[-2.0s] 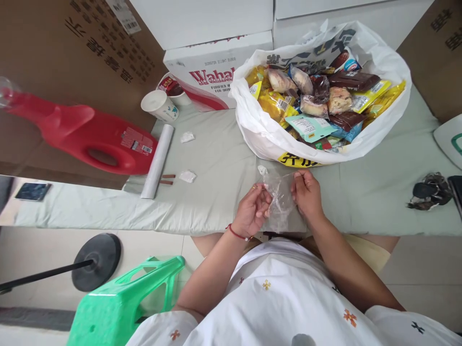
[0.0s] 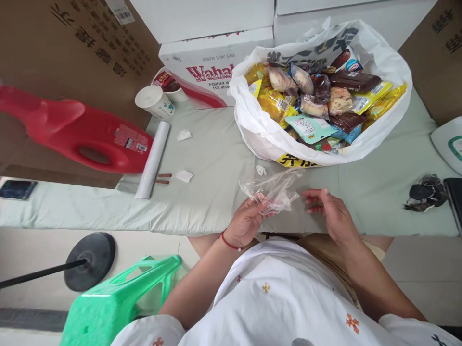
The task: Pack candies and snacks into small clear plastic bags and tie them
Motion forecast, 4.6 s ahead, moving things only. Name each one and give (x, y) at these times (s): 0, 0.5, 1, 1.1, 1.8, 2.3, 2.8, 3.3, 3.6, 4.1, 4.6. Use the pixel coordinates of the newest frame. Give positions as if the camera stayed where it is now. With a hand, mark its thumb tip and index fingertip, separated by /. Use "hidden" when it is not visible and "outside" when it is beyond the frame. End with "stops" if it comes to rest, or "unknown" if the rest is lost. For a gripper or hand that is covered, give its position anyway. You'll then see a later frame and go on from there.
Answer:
small clear plastic bag: (273, 191) (264, 196) (283, 199) (283, 201) (283, 202) (282, 203) (282, 203) (291, 200) (294, 200) (290, 203) (290, 203)
light teal snack packet: (310, 127) (310, 127) (310, 127) (310, 127) (310, 127) (310, 127) (310, 127) (310, 127) (310, 127) (310, 127) (318, 108)
left hand: (270, 201)/(265, 203) (249, 180)/(250, 191) (262, 195)/(256, 206) (254, 196)/(250, 207) (255, 217)/(250, 232) (260, 204)/(257, 213) (247, 205)/(248, 209) (295, 197)/(295, 180) (298, 201)/(293, 178) (270, 211)/(267, 187) (268, 212)/(265, 188)
right hand: (321, 187)/(303, 194) (285, 198)/(285, 201) (313, 192)/(311, 198) (314, 195)/(312, 200) (314, 197)/(310, 198) (312, 197)/(308, 197) (312, 197)/(310, 199) (324, 206)/(322, 205) (313, 195)/(309, 188) (305, 193)/(297, 185) (334, 112)/(328, 109)

